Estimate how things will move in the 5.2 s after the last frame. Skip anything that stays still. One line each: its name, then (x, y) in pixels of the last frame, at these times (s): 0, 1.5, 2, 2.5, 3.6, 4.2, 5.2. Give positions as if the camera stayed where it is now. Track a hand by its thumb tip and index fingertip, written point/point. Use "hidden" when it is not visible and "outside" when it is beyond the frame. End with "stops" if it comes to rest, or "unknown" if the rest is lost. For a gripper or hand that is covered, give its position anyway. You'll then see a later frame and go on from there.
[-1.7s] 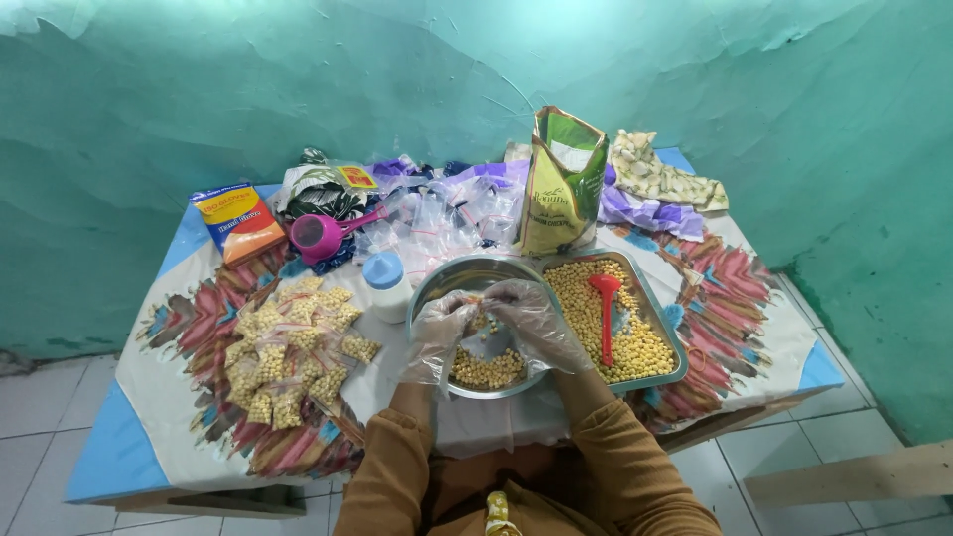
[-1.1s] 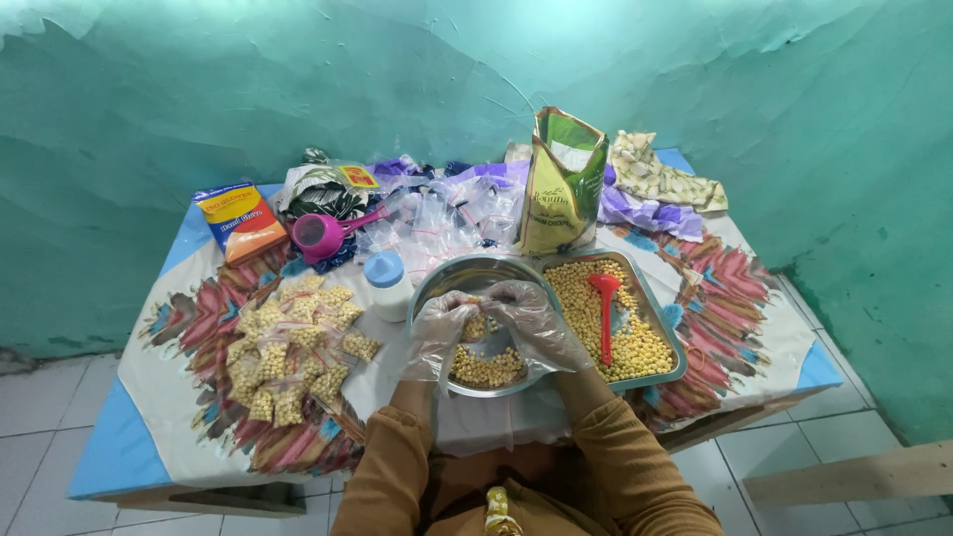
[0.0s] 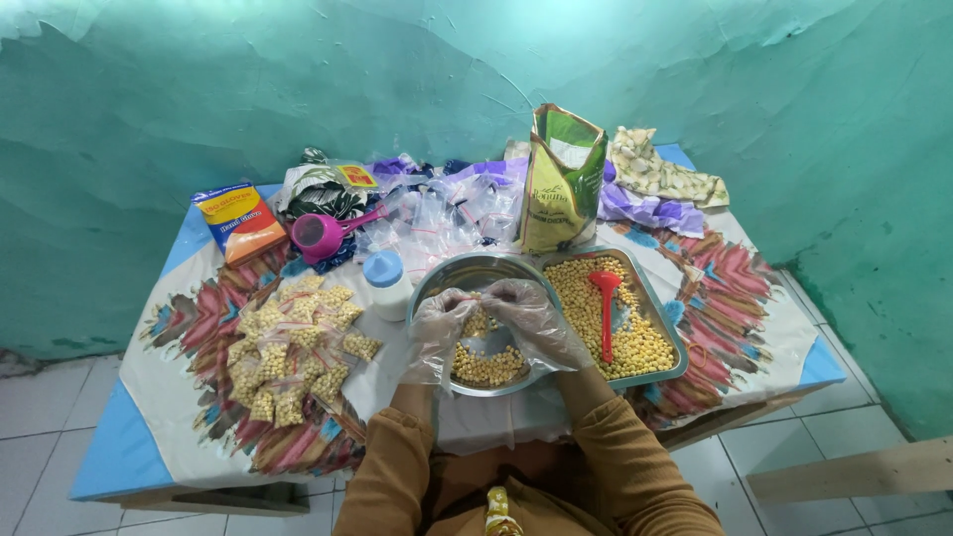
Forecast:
small clear bag of yellow snack balls: (478, 319) (479, 317) (474, 318) (382, 338) (261, 316) hidden hidden
left hand: (479, 306)/(478, 301) (472, 304)/(473, 297) (471, 311)/(469, 302) (364, 313)/(380, 331) (252, 307)/(257, 303) (273, 246)/(274, 243) (464, 224)/(460, 228)
right hand: (478, 303)/(480, 300) (477, 308)/(474, 300) (470, 304)/(470, 300) (377, 318)/(379, 316) (252, 302)/(243, 301) (259, 247)/(261, 231) (481, 229)/(479, 227)

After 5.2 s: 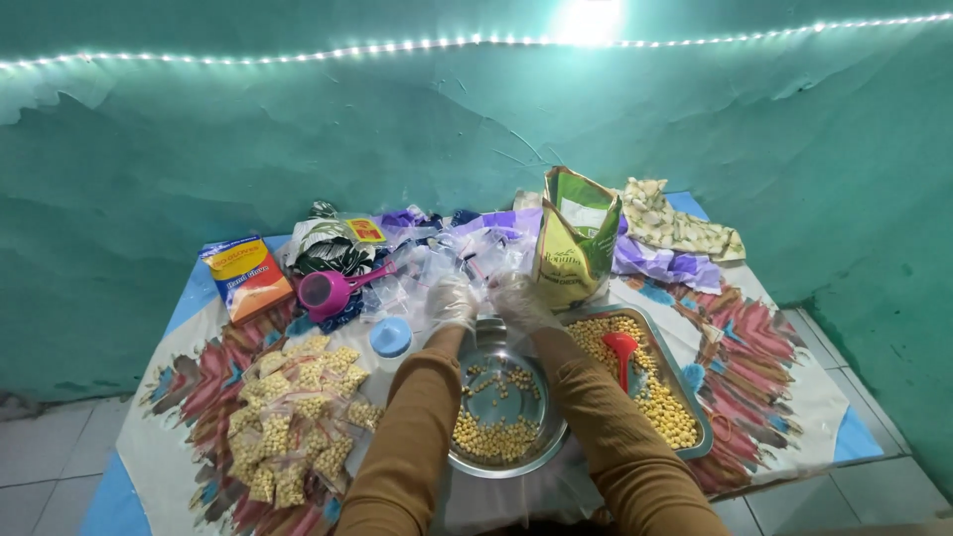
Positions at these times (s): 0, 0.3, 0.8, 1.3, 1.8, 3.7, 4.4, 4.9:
small clear zip bag: hidden hidden (477, 292) (476, 320) (472, 348) (474, 363) (448, 351) (445, 349)
left hand: (469, 283)/(465, 286) (471, 301)/(458, 292) (458, 276)/(457, 256) (469, 341)/(462, 310) (481, 368)/(467, 326) (452, 367)/(461, 358) (466, 346)/(451, 329) (465, 350)/(449, 329)
right hand: (487, 291)/(485, 288) (486, 307)/(478, 307) (486, 284)/(482, 283) (489, 311)/(488, 296) (481, 348)/(475, 328) (486, 368)/(478, 376) (456, 445)/(447, 405) (493, 435)/(493, 418)

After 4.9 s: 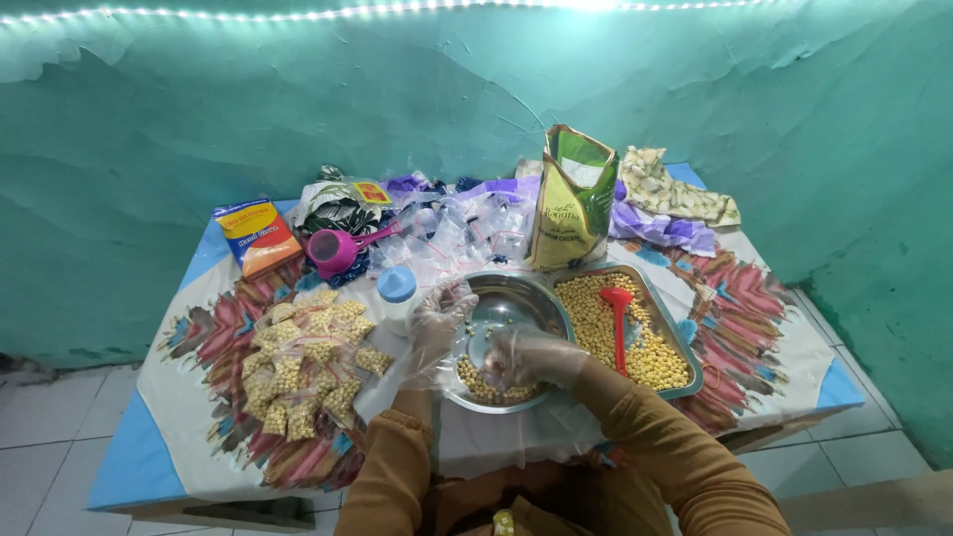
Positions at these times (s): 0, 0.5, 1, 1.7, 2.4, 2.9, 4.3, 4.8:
small clear zip bag: (454, 301) (467, 305) (468, 314) (477, 321) (463, 325) (454, 317) (480, 330) (481, 330)
left hand: (474, 301)/(458, 282) (491, 313)/(477, 290) (493, 326)/(476, 295) (496, 337)/(482, 321) (490, 328)/(472, 301) (484, 314)/(462, 295) (499, 342)/(490, 328) (505, 341)/(493, 316)
right hand: (498, 383)/(499, 368) (486, 382)/(489, 337) (496, 356)/(488, 348) (483, 322)/(475, 319) (493, 327)/(483, 318) (476, 399)/(467, 362) (493, 315)/(480, 305) (489, 312)/(480, 300)

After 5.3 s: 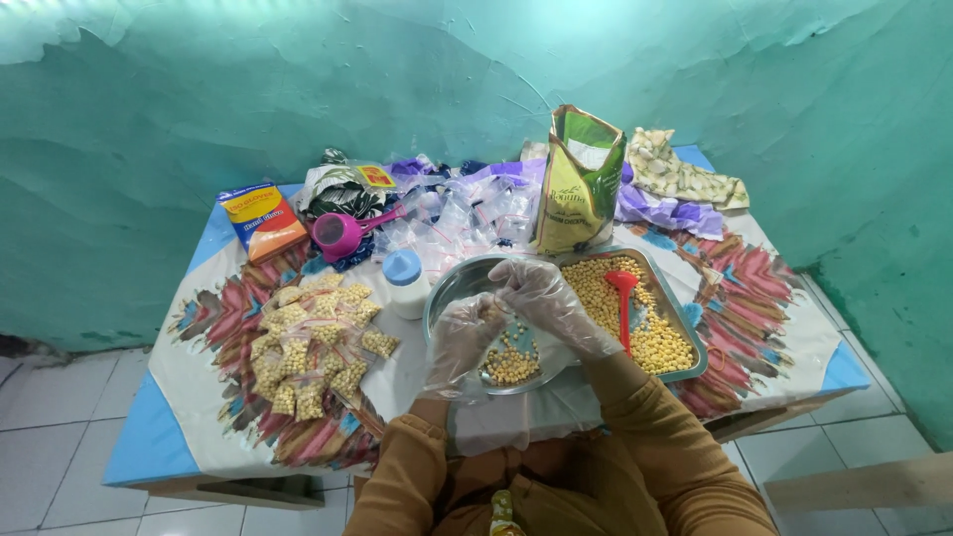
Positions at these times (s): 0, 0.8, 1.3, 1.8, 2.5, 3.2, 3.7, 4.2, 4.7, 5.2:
small clear zip bag: (487, 314) (462, 298) (466, 295) (473, 302) (487, 310) (480, 308) (455, 299) (456, 299) (459, 298) (466, 301)
left hand: (515, 318)/(506, 319) (492, 300)/(476, 285) (498, 295)/(478, 278) (496, 306)/(488, 295) (503, 319)/(500, 318) (503, 311)/(496, 304) (486, 297)/(472, 291) (482, 299)/(469, 290) (489, 299)/(477, 289) (500, 302)/(488, 292)
right hand: (503, 294)/(491, 279) (523, 376)/(491, 328) (484, 341)/(464, 330) (492, 328)/(497, 324) (492, 306)/(482, 297) (497, 288)/(485, 282) (494, 357)/(477, 307) (489, 358)/(492, 360) (508, 374)/(485, 330) (493, 346)/(488, 346)

